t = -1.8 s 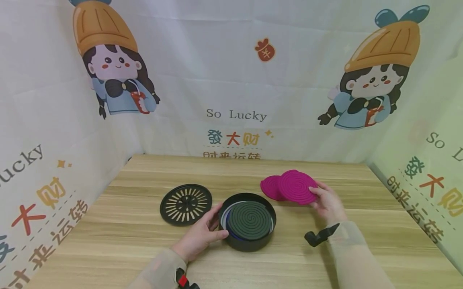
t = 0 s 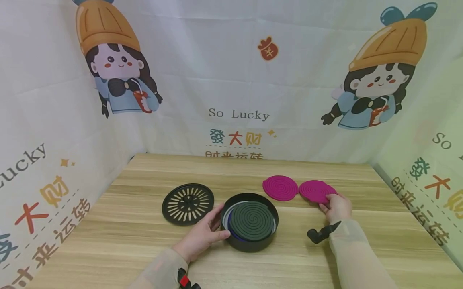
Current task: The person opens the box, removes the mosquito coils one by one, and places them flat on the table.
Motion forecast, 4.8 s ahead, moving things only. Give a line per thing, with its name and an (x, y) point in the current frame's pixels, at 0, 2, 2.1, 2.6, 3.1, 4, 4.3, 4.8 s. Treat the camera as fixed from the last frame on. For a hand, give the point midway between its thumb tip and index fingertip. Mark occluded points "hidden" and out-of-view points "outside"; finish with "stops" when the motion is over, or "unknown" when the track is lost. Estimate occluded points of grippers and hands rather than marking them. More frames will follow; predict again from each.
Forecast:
right hand: (319, 191) (322, 188) (321, 189) (303, 184) (263, 191) (249, 198) stops

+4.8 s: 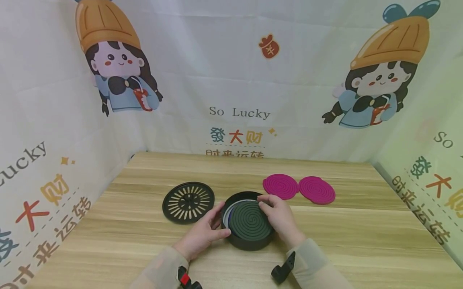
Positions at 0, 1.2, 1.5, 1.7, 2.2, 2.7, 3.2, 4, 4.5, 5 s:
dark green mosquito coil: (252, 218) (251, 218) (250, 217) (251, 217) (250, 216) (250, 216) (250, 216) (251, 214) (254, 211) (271, 200)
right hand: (251, 196) (253, 193) (254, 192) (254, 193) (253, 193) (252, 195) (253, 195) (253, 196) (257, 193) (273, 184)

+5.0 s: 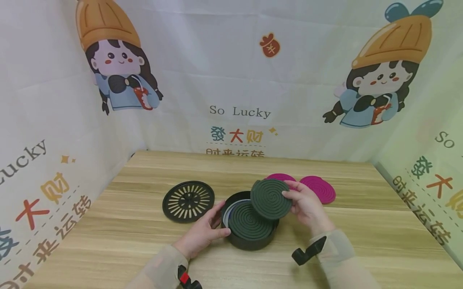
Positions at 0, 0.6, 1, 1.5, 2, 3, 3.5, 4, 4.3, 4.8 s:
dark green mosquito coil: (271, 199) (301, 191) (318, 190) (334, 189) (348, 189) (352, 193) stops
right hand: (274, 184) (301, 182) (318, 182) (332, 184) (345, 186) unknown

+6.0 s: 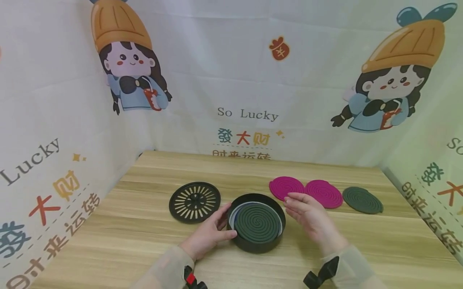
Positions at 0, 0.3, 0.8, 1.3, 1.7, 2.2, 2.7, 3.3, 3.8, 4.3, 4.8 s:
right hand: (279, 193) (266, 196) (257, 201) (258, 198) stops

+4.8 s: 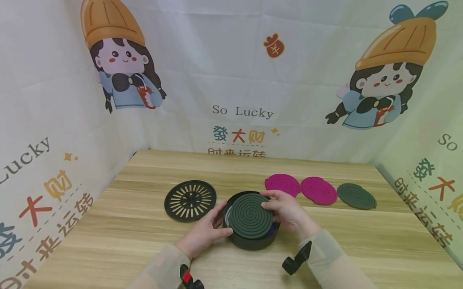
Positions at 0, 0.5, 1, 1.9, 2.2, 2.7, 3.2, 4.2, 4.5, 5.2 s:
dark green mosquito coil: (250, 215) (258, 211) (276, 205) (306, 206) (308, 211) (304, 218) (304, 218) (308, 218) stops
right hand: (253, 195) (260, 192) (277, 188) (307, 193) (308, 197) (301, 203) (303, 203) (311, 203) (314, 200) (277, 186)

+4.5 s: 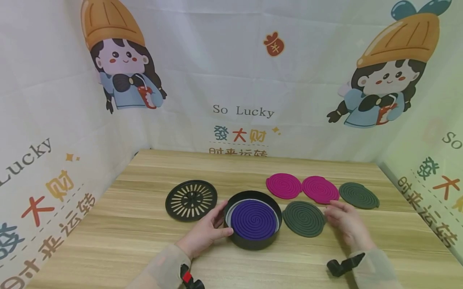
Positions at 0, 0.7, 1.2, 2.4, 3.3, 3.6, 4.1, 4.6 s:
right hand: (315, 200) (278, 186) (254, 192) (251, 192) (256, 187) (256, 187) (255, 190) (253, 190)

